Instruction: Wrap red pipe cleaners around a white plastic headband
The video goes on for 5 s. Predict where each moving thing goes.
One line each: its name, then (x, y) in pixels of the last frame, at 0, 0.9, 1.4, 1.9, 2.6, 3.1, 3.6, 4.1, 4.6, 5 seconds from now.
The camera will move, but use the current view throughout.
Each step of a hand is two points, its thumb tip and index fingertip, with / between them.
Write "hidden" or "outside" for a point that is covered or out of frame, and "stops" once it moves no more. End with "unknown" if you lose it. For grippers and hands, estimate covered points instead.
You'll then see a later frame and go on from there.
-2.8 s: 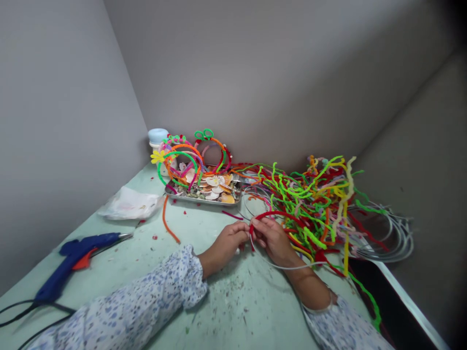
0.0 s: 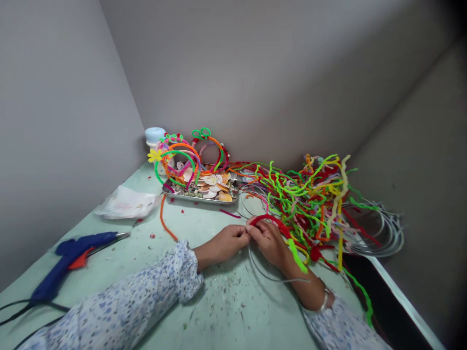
left hand: (249, 239)/(248, 244) (252, 229)/(249, 239) (253, 228)/(252, 240) (251, 225)/(252, 236) (249, 230)/(243, 238) (246, 231)/(243, 239) (245, 235)/(241, 240) stops
right hand: (249, 226)/(248, 233) (253, 218)/(252, 222) (253, 217)/(251, 223) (253, 216)/(251, 225) (250, 218)/(249, 226) (249, 218)/(249, 228) (248, 219)/(248, 230) stops

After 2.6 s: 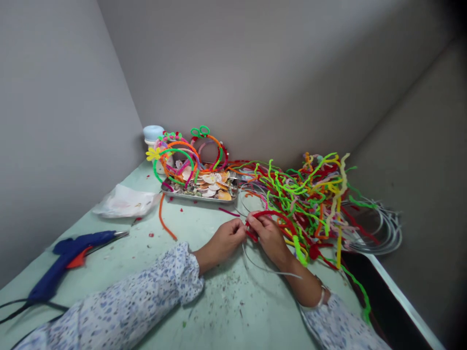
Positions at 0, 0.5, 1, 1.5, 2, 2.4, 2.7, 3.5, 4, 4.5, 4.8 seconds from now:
left hand: (249, 229)/(243, 236) (246, 230)/(242, 237) (244, 233)/(241, 238) (242, 234)/(240, 237) (242, 235)/(243, 236) (242, 234)/(241, 237) (242, 234)/(240, 237) (245, 223)/(247, 233) (251, 225)/(254, 236) (254, 227)/(259, 242) (254, 230)/(258, 245)

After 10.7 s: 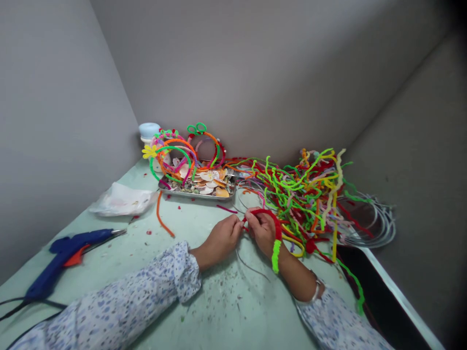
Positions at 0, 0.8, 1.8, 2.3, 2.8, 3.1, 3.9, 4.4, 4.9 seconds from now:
left hand: (242, 223)/(239, 233) (242, 227)/(239, 231) (242, 229)/(240, 230) (243, 224)/(244, 234) (247, 221)/(243, 232) (250, 225)/(248, 235) (248, 228)/(245, 238) (247, 229)/(249, 239) (244, 231)/(241, 237)

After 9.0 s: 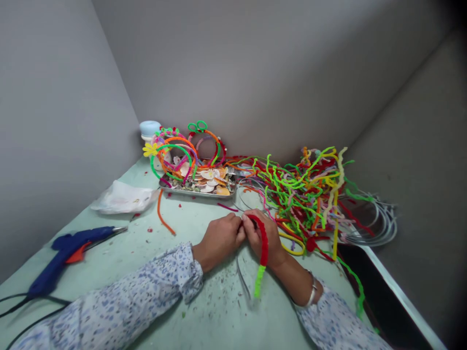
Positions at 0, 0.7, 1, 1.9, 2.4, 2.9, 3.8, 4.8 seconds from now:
white headband wrapped with red and green pipe cleaners: (254, 218) (255, 211) (256, 212) (256, 214) (253, 219) (256, 208) (253, 202) (248, 192)
left hand: (244, 228)/(241, 230) (247, 226)/(243, 234) (244, 222)/(245, 233) (245, 229)/(245, 237) (244, 229)/(246, 235) (244, 216)/(240, 230) (239, 210)/(237, 216) (232, 202)/(234, 205)
right hand: (246, 217)/(242, 219) (251, 211)/(248, 219) (251, 210)/(249, 219) (249, 217)/(246, 221) (247, 219)/(244, 223) (255, 206)/(251, 216) (251, 208)/(250, 207) (267, 200)/(264, 201)

